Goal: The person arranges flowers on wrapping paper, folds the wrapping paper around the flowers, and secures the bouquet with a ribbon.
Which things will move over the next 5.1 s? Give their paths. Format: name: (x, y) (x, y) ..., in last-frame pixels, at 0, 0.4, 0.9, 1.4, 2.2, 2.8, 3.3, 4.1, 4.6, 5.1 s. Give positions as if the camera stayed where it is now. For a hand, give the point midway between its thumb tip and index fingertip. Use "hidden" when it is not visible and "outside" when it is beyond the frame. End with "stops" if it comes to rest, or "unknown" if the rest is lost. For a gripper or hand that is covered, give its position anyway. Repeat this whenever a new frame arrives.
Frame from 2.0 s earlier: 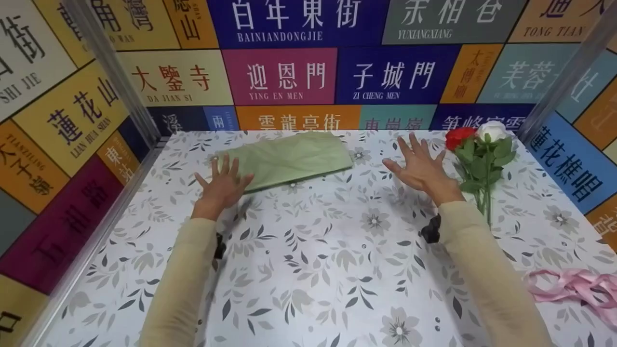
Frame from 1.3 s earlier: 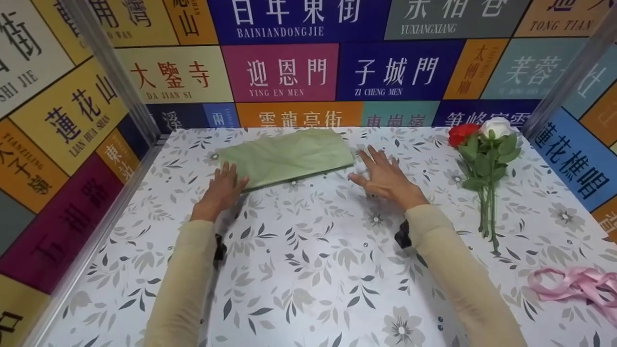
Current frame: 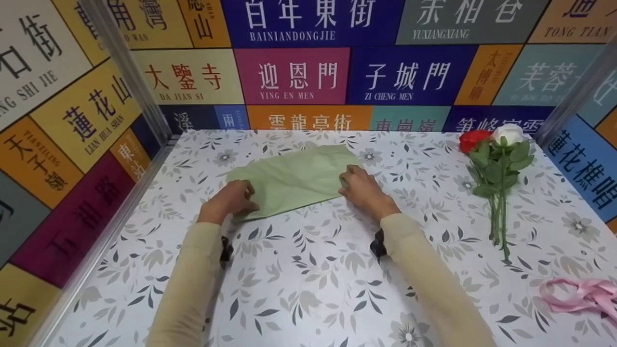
green and tan wrapping paper: (294, 180) (298, 192) (309, 208) (313, 214) (314, 209) (321, 202) (327, 217) (361, 231) (353, 239) (353, 239)
left hand: (262, 196) (258, 199) (269, 192) (270, 199) (280, 181) (309, 179) (327, 196) (304, 228) (295, 222) (297, 228)
right hand: (345, 179) (351, 186) (362, 193) (371, 186) (363, 177) (338, 156) (338, 201) (405, 283) (390, 239) (393, 238)

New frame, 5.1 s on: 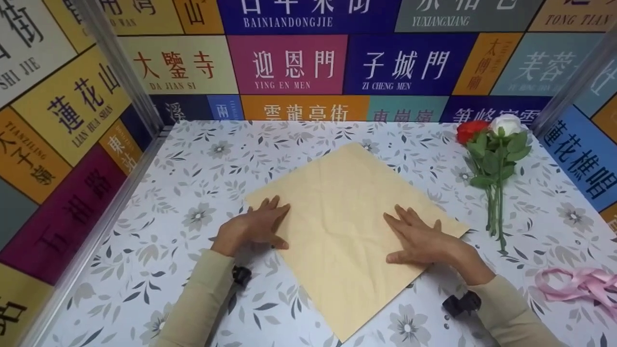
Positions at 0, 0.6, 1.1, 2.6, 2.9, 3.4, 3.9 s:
white rose: (500, 173) (500, 173) (500, 173) (505, 172) (499, 166) (469, 161) (433, 157)
right hand: (392, 230) (393, 230) (409, 207) (508, 197) (502, 191) (470, 184) (436, 180)

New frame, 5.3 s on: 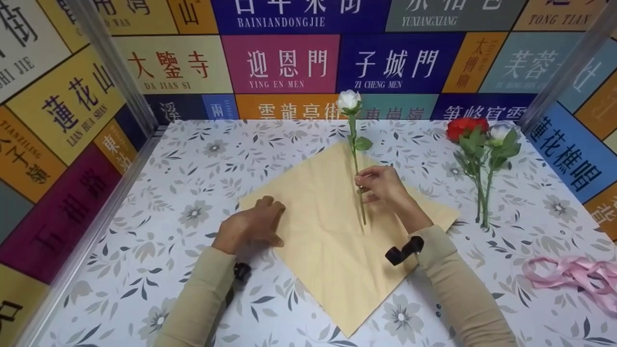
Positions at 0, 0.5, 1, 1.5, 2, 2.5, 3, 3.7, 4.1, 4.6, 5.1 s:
white rose: (355, 154) (333, 159) (326, 161) (323, 165) stops
right hand: (362, 174) (340, 179) (332, 176) (330, 182) (330, 182) (348, 170) (380, 163) (433, 164) (466, 175) (489, 183) (491, 190)

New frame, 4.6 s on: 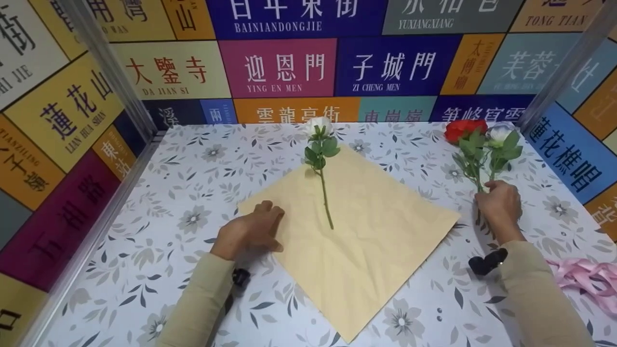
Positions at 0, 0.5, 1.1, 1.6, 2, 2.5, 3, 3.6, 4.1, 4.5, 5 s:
large red rose: (475, 172) (478, 170) (478, 160) (458, 151) (429, 151) (400, 150) (370, 152) (341, 157) (330, 160) (330, 163) (330, 166)
right hand: (489, 184) (491, 192) (487, 182) (467, 172) (439, 169) (410, 170) (382, 173) (353, 179) (342, 182) (339, 183) (337, 186)

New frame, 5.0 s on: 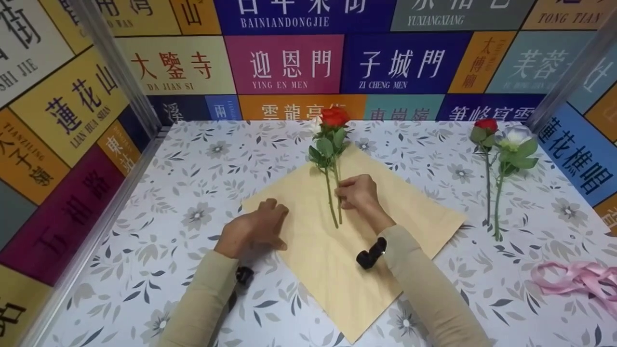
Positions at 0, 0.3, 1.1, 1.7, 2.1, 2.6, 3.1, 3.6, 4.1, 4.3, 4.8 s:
small red rose with dark stem: (488, 168) (488, 168) (488, 168) (488, 168) (488, 168) (488, 168) (488, 168) (492, 168) (492, 170) (492, 167) (457, 144)
right hand: (342, 184) (343, 184) (357, 177) (407, 173) (444, 175) (482, 180) (496, 195) (497, 197) (499, 196) (496, 192) (465, 167)

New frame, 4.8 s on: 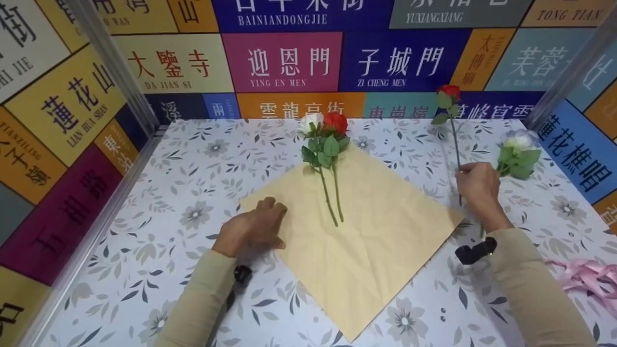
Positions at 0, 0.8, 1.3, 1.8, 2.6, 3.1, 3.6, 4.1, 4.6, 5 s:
small red rose with dark stem: (456, 142) (390, 137) (359, 144) (341, 153) (337, 158) stops
right hand: (464, 165) (402, 163) (371, 169) (351, 175) (348, 182) (375, 166) (417, 166) (462, 170) (497, 183) (502, 197)

